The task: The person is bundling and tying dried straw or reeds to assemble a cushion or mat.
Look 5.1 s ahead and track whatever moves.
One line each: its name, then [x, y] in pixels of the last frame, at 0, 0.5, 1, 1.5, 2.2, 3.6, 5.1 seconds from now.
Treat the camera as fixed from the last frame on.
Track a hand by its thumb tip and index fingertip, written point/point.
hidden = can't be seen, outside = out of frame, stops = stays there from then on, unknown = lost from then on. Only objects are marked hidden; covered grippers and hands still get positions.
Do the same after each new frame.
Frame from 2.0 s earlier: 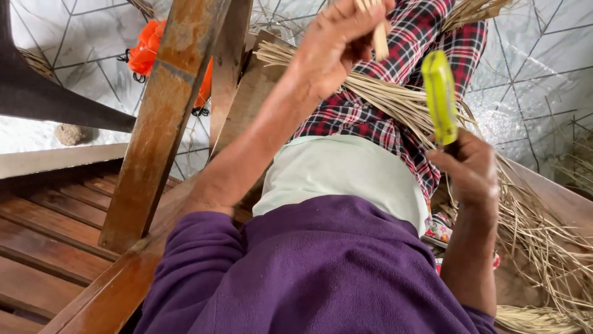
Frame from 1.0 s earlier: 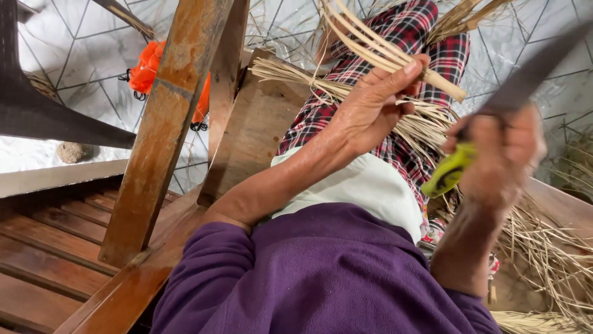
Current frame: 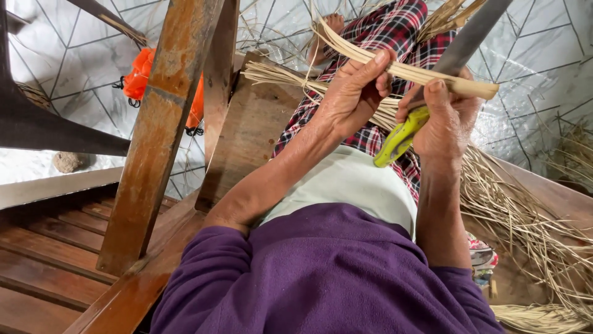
knife with yellow-green handle: [435, 83] [430, 81] [423, 84] [387, 99] [375, 100] [385, 76] [458, 102]
small bunch of split dried leaf strips: [385, 65] [383, 66] [383, 68] [392, 22] [405, 28] [379, 46] [327, 43]
left hand: [385, 56]/[394, 57] [377, 53]/[385, 55] [377, 53]/[383, 58] [398, 23]/[403, 45] [413, 26]/[413, 53] outside/[368, 6] outside/[337, 11]
right hand: [431, 81]/[432, 76] [429, 77]/[420, 81] [426, 83]/[415, 79] [381, 100]/[375, 119] [368, 99]/[370, 119] [393, 53]/[382, 82] [471, 104]/[461, 120]

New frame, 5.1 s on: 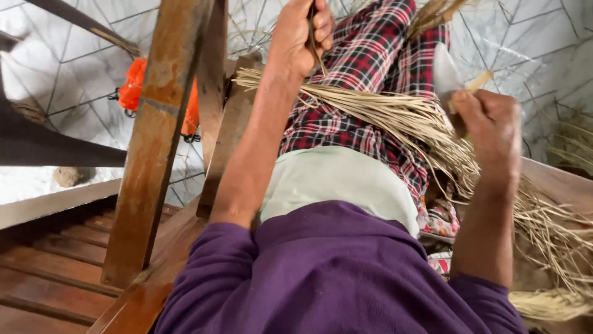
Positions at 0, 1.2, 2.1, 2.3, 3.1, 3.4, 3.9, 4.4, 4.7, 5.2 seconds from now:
knife with yellow-green handle: [449, 93] [384, 136] [374, 144] stops
small bunch of split dried leaf strips: [313, 42] [348, 22] [399, 48] [421, 23] [381, 79] [356, 64] [317, 61] [318, 78] [316, 92] [315, 86]
left hand: outside/[321, 10] [342, 27]/[360, 16] [387, 71]/[382, 80] [389, 52]/[374, 48] [328, 56]/[329, 70] [340, 57]/[340, 67] [273, 30]/[289, 39] [291, 62]/[304, 40] [290, 66]/[295, 82] [290, 60]/[305, 72]
right hand: [460, 94]/[452, 111] [376, 158]/[391, 157] [379, 74]/[360, 60] outside [555, 144]/[544, 123] [350, 73]/[345, 62] [354, 83]/[347, 94] [348, 98]/[353, 110] [342, 109]/[345, 117] [338, 94]/[334, 102]

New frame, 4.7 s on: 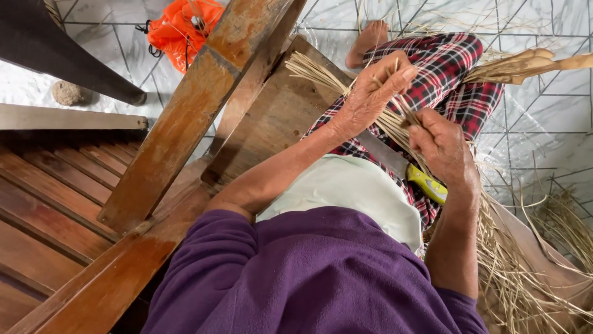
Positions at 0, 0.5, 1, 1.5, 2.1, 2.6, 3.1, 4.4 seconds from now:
small bunch of split dried leaf strips: [404, 105] [405, 99] [401, 94] [404, 95] [391, 82] [371, 68] [370, 67] [421, 130]
large bundle of dried straw strips: [398, 130] [398, 130] [398, 130] [398, 130] [398, 130] [398, 130] [380, 113] [389, 103]
thin straw tie strip: [355, 95] [355, 95] [355, 95] [355, 95] [355, 95] [355, 95] [346, 87] [409, 118]
left hand: [410, 74]/[399, 90] [404, 66]/[409, 83] [390, 65]/[401, 81] [392, 70]/[395, 79] [386, 68]/[390, 67] [355, 59]/[357, 45] [347, 74]/[343, 85] [377, 76]/[383, 81]
right hand: [412, 128]/[412, 137] [417, 113]/[408, 119] [417, 111]/[409, 119] [420, 109]/[411, 118] [403, 80]/[391, 81] [385, 76]/[373, 80] [379, 75]/[369, 84] [396, 106]/[390, 110]

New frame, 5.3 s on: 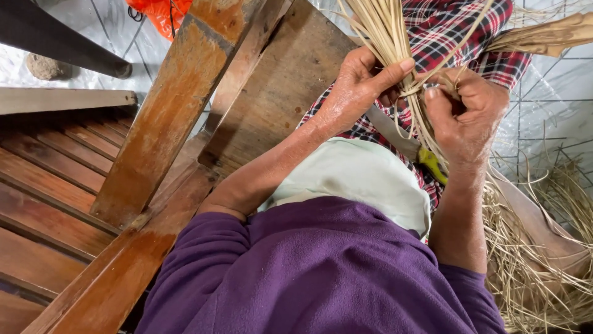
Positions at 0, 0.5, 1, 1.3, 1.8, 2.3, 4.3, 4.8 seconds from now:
small bunch of split dried leaf strips: [451, 91] [465, 68] [479, 79] [418, 97] [456, 52] [468, 73] hidden [515, 45]
large bundle of dried straw strips: [410, 93] [420, 95] [418, 94] [407, 79] [419, 97] [418, 99] [408, 99] [421, 100]
thin straw tie strip: [426, 79] [426, 75] [415, 72] [421, 69] [421, 79] [428, 79] hidden [445, 80]
left hand: [408, 67]/[408, 84] [417, 70]/[417, 78] [406, 64]/[403, 80] [409, 65]/[409, 75] [413, 73]/[398, 93] [407, 70]/[414, 81] [383, 64]/[389, 71] [410, 74]/[413, 78]
right hand: [432, 85]/[426, 91] [429, 65]/[429, 66] [451, 66]/[457, 90] [401, 81]/[415, 71] [440, 71]/[436, 72] [442, 75]/[445, 82] unknown

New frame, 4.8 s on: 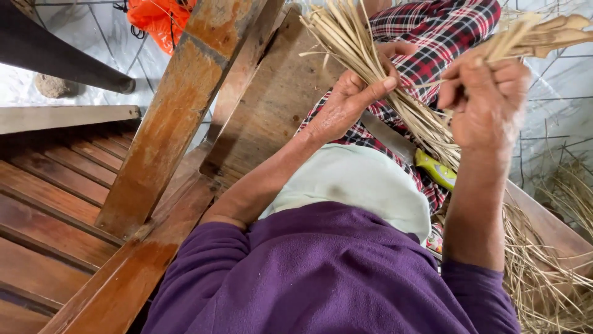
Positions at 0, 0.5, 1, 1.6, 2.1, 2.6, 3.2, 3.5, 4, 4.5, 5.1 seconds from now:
small bunch of split dried leaf strips: [496, 48] [497, 12] [405, 59] [355, 31] [350, 35] [352, 40] hidden hidden hidden hidden hidden
large bundle of dried straw strips: [406, 104] [399, 106] [393, 99] [363, 71] [362, 75] [361, 77] [371, 95] [383, 108] [384, 108] [382, 106] [382, 115]
thin straw tie strip: [431, 83] [428, 46] [418, 25] [422, 22] [426, 20] [411, 16] [414, 22] hidden hidden hidden hidden
left hand: [396, 79]/[400, 83] [393, 75]/[401, 86] [387, 77]/[395, 80] [389, 89]/[397, 89] [391, 98]/[391, 104] [394, 104]/[398, 90] [370, 117]/[390, 111] [389, 117]/[389, 120] [384, 123]/[385, 128] [384, 128]/[392, 124] [385, 128]/[381, 134]
right hand: [468, 56]/[449, 78] [470, 12]/[457, 17] [420, 62]/[409, 79] [366, 40]/[364, 24] [364, 46]/[367, 55] [363, 50]/[368, 56] [382, 59]/[376, 66] [389, 46]/[372, 28] [385, 50]/[362, 43] [360, 77]/[368, 62] [384, 54]/[365, 48]

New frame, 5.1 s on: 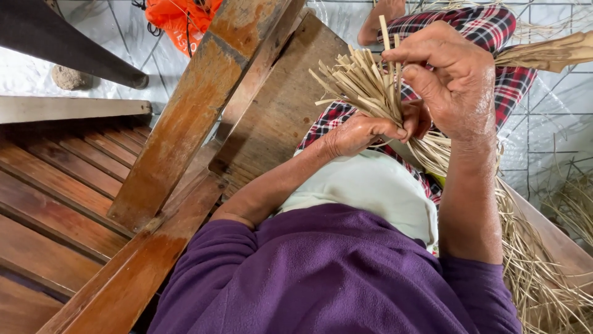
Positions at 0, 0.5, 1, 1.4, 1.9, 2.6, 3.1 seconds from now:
large bundle of dried straw strips: [397, 121] [396, 121] [396, 120] [394, 121] [396, 120] [415, 108] [427, 101]
left hand: [399, 134]/[394, 140] [407, 139]/[404, 138] [403, 139]/[401, 136] [400, 139]/[402, 137] [407, 136]/[406, 136] [424, 95]/[438, 86] [448, 87]/[446, 94]
right hand: [407, 61]/[389, 54] [401, 65]/[406, 67] [393, 55]/[389, 58] [382, 28]/[355, 28] [381, 44]/[354, 41] [396, 129]/[422, 81] [413, 120]/[439, 124]

